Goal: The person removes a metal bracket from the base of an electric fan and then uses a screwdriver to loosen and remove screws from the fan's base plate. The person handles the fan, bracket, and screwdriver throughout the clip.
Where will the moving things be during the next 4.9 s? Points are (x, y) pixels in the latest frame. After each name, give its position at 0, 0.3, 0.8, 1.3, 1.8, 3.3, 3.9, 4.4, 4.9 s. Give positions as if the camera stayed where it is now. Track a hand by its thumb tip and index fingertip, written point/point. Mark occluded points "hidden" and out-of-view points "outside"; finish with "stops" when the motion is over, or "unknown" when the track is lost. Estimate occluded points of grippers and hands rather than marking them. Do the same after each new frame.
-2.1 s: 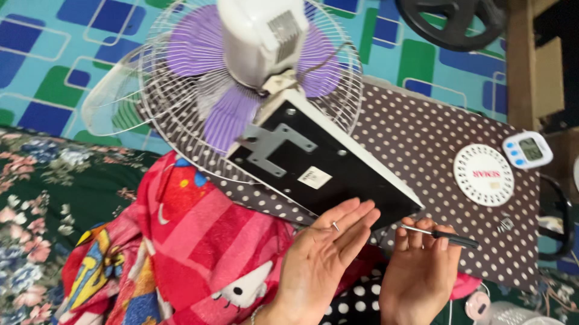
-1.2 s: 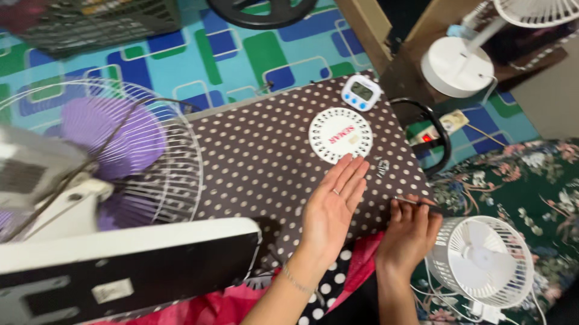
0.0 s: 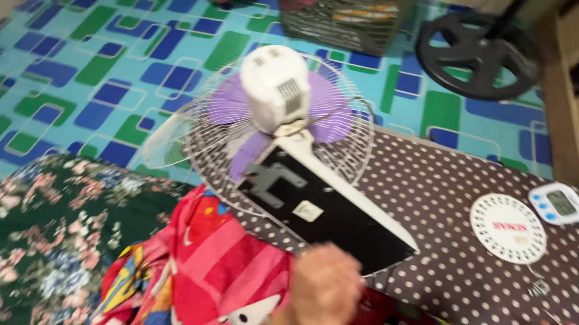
metal bracket: (270, 181) (270, 181) (190, 206) (229, 264) (300, 281) (445, 285) (441, 248) (537, 229) (475, 210)
black-handled screwdriver: (453, 282) (403, 275) (283, 251) (272, 305) (335, 305) (503, 226) (421, 220) (429, 214) (429, 214)
left hand: (362, 287)/(361, 280) (221, 196)/(194, 172) (161, 210)/(161, 200) (157, 230)/(215, 186) (233, 235)/(299, 195) (436, 279)/(455, 276) (436, 243)/(448, 238) (536, 217)/(548, 224) (470, 198)/(478, 194)
right hand: (501, 249)/(508, 248) (425, 258)/(436, 251) (334, 227)/(342, 220) (325, 272)/(330, 256) (336, 275)/(338, 270) (461, 244)/(454, 221) (400, 248)/(410, 238) outside (577, 168)/outside

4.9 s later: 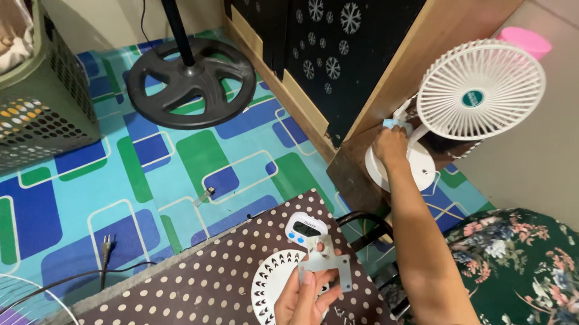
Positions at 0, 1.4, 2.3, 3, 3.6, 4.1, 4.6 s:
metal bracket: (325, 262) (280, 307) outside outside outside outside outside
light blue packet: (394, 125) outside outside outside outside outside outside
left hand: (306, 270)/(316, 246) outside/(274, 307) outside outside outside outside outside
right hand: (379, 134)/(384, 131) outside outside outside outside outside outside

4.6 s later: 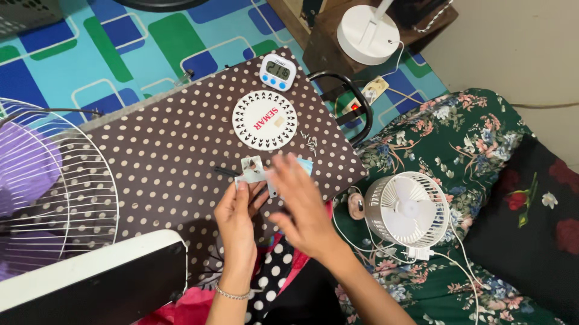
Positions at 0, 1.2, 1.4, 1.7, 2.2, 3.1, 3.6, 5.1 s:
electric fan with purple blades: (32, 208) (32, 208) (32, 208) (32, 208) (32, 208) (32, 208) (32, 208) (49, 218)
metal bracket: (253, 174) (229, 117) (240, 109) (233, 106) stops
black-handled screwdriver: (228, 173) (228, 173) (228, 173) (228, 173) (228, 173) (276, 163) (218, 193) (97, 282)
left hand: (243, 183)/(254, 172) (218, 128)/(228, 118) (232, 114)/(233, 105) (227, 112)/(215, 98) (296, 157)/(282, 123) (273, 276)/(268, 239) outside outside
right hand: (270, 212)/(273, 170) (267, 73)/(274, 38) (275, 94)/(277, 73) (290, 127)/(291, 106) (328, 129)/(285, 117) (276, 159)/(283, 150) (245, 170)/(248, 157) (167, 251)/(170, 239)

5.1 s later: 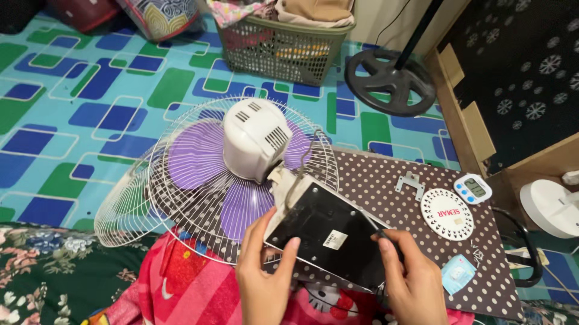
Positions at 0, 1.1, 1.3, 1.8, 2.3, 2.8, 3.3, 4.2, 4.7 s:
electric fan with purple blades: (279, 181) (271, 174) (270, 173) stops
black-handled screwdriver: (380, 234) (369, 240) (366, 238) (363, 234) (360, 230) (359, 224) (357, 223) (364, 214) (358, 211)
left hand: (296, 238)/(275, 206) (314, 227)/(290, 175) (314, 223)/(290, 173) (314, 220)/(290, 169) (312, 219)/(288, 169) (315, 217)/(291, 172) (314, 214)/(287, 176) (315, 213)/(289, 158) (319, 204)/(313, 174)
right hand: (384, 245)/(381, 239) (376, 249)/(372, 247) (372, 244)/(367, 245) (370, 234)/(365, 248) (370, 233)/(366, 248) (368, 225)/(381, 242) (360, 231)/(382, 235) (365, 212)/(381, 233) (362, 210)/(368, 227)

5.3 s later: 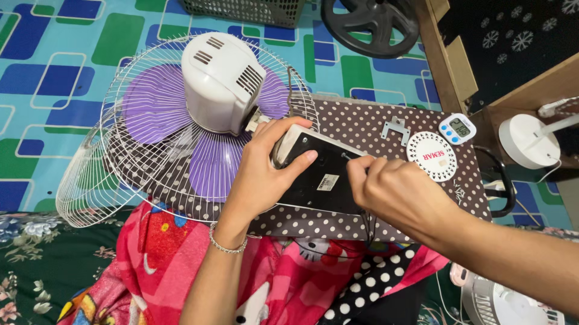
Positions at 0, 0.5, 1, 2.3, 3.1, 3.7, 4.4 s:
electric fan with purple blades: (255, 126) (256, 129) (250, 137) (247, 129) (258, 126) (254, 125) (253, 127)
black-handled screwdriver: (355, 162) (354, 164) (360, 173) (364, 169) (360, 163) (361, 176) (363, 167)
left hand: (314, 155)/(306, 125) (288, 167)/(251, 124) (345, 176)/(363, 179) (296, 124)/(307, 110) (316, 139)/(315, 135) (303, 149)/(308, 138) (311, 141)/(311, 135)
right hand: (383, 175)/(382, 164) (352, 170)/(364, 156) (363, 158)/(358, 154) (362, 168)/(388, 191) (369, 170)/(385, 177) (363, 174)/(358, 195) (370, 182)/(379, 176)

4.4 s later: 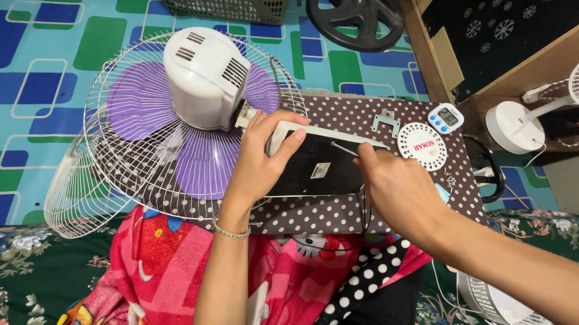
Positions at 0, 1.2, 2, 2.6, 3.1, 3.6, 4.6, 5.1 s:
black-handled screwdriver: (357, 155) (354, 167) (354, 169) (354, 163) (351, 164) (345, 154) (348, 171) (347, 170)
left hand: (303, 131)/(304, 125) (295, 139)/(297, 127) (296, 138)/(298, 128) (301, 133)/(301, 124) (301, 134)/(301, 124) (302, 134)/(302, 124) (295, 139)/(299, 129) (296, 138)/(301, 129)
right hand: (365, 170)/(373, 164) (359, 166)/(361, 191) (358, 166)/(362, 188) (357, 159)/(361, 177) (351, 163)/(356, 183) (373, 169)/(372, 160) (351, 172)/(354, 194) (349, 171)/(355, 194)

